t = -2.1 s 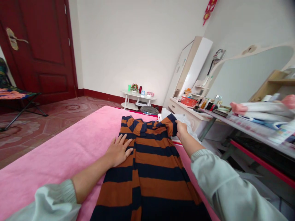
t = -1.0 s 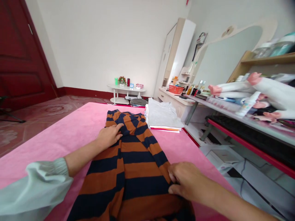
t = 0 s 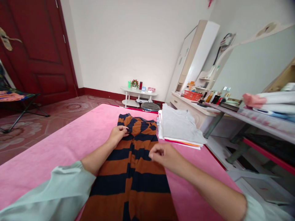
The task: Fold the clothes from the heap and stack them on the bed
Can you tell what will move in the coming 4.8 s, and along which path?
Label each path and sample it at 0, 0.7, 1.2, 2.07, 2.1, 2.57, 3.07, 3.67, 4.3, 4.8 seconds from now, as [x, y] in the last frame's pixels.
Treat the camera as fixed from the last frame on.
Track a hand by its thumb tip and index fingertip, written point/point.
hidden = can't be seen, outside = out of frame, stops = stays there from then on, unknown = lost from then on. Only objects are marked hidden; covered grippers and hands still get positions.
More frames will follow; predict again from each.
orange and navy striped shirt: [134, 163] [135, 158] [134, 157] [136, 157] [136, 157] [136, 156] [135, 157] [134, 167] [128, 186] [121, 200]
left hand: [131, 126]/[130, 129] [133, 138]/[139, 141] [136, 131]/[129, 116] [128, 128]/[129, 132] [127, 128]/[128, 131] [129, 126]/[130, 129] unknown
right hand: [152, 156]/[150, 159] [141, 127]/[142, 123] [140, 127]/[138, 127] [156, 122]/[154, 120] [155, 122]/[153, 121] [158, 115]/[156, 117] [150, 119]/[152, 114] [142, 138]/[144, 130] [185, 215]/[160, 195] unknown

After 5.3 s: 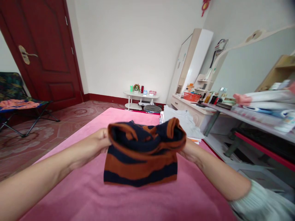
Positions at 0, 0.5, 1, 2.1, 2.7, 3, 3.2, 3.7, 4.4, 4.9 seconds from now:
orange and navy striped shirt: [143, 153] [141, 146] stops
left hand: [126, 129]/[130, 130] [129, 129]/[126, 121] [128, 121]/[129, 122] [144, 122]/[145, 115] [140, 120]/[139, 114] [129, 121]/[125, 126] [133, 125]/[129, 128] [142, 129]/[141, 125] [134, 126]/[133, 126] [135, 125]/[137, 122]
right hand: [161, 124]/[155, 126] [154, 131]/[156, 127] [154, 125]/[153, 121] [149, 126]/[149, 125] [159, 122]/[159, 119] [155, 124]/[153, 122] [148, 130]/[145, 127] [145, 122]/[146, 124] [152, 119]/[152, 117] [152, 129]/[152, 128]

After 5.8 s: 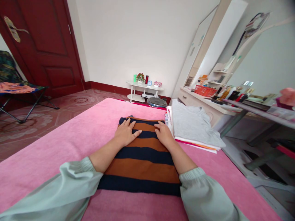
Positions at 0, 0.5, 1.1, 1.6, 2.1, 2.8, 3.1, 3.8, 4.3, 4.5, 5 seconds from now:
left hand: [141, 130]/[135, 121] [137, 126]/[138, 122] [141, 130]/[146, 122] [146, 127]/[153, 123] [148, 119]/[147, 123] [131, 121]/[129, 120] [135, 121]/[138, 120] [130, 116]/[131, 112] [141, 129]/[138, 121] [139, 135]/[135, 124] [112, 200]/[123, 162]
right hand: [158, 129]/[155, 124] [162, 128]/[159, 127] [151, 133]/[151, 131] [147, 139]/[145, 134] [146, 140]/[146, 137] [150, 133]/[152, 127] [149, 128]/[145, 125] [148, 129]/[150, 120] [149, 131]/[156, 124] [150, 135]/[155, 127] [162, 209]/[158, 166]

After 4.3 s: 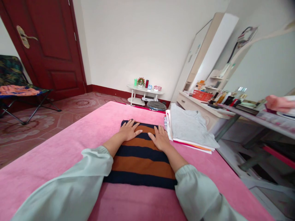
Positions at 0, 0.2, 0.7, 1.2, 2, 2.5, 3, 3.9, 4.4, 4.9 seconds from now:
orange and navy striped shirt: [142, 150] [143, 149] [141, 152] [141, 164] [138, 157] [121, 142] [153, 175] [149, 167] [149, 164] [149, 163]
left hand: [142, 130]/[139, 123] [140, 135]/[137, 126] [118, 189]/[126, 159] [106, 199]/[113, 200] [108, 192]/[113, 176] [93, 138]/[96, 135] [165, 212]/[170, 212] [128, 134]/[131, 130] [129, 124]/[130, 124] [139, 137]/[141, 140]
right hand: [149, 132]/[155, 126] [150, 136]/[155, 129] [161, 199]/[158, 162] [165, 210]/[159, 213] [111, 144]/[114, 141] [135, 106]/[132, 105] unknown

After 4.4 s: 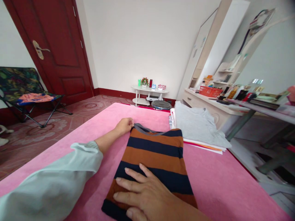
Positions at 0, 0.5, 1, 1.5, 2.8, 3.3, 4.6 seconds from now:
orange and navy striped shirt: [152, 165] [152, 163] [151, 166] [152, 171] [153, 177] [156, 184] [203, 110]
left hand: [133, 125]/[133, 125] [142, 137]/[144, 140] [144, 142]/[143, 129] [140, 138]/[140, 130] [122, 173]/[120, 169] [135, 182]/[146, 185] [130, 144]/[132, 147]
right hand: [129, 219]/[113, 199] [136, 189]/[127, 183] [154, 147]/[159, 135] [157, 147]/[163, 136] [182, 175]/[179, 166] [171, 160]/[164, 157] [202, 100]/[201, 99]

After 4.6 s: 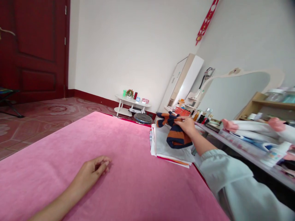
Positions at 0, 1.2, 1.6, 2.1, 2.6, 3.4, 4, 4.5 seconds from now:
orange and navy striped shirt: [177, 131] [172, 140] [172, 141] [172, 142] [174, 143] [172, 144] stops
left hand: [110, 163]/[111, 165] [111, 166]/[112, 171] [111, 167]/[112, 170] [112, 167]/[113, 170] [110, 168]/[112, 169] [112, 168]/[113, 168] [112, 168]/[113, 170] [112, 171]/[114, 171]
right hand: [176, 122]/[176, 121] [172, 124]/[172, 127] [177, 126]/[167, 126] [160, 146]/[161, 139] [142, 180]/[140, 178] [183, 131]/[183, 130] [145, 150]/[144, 147] [132, 182]/[129, 170]

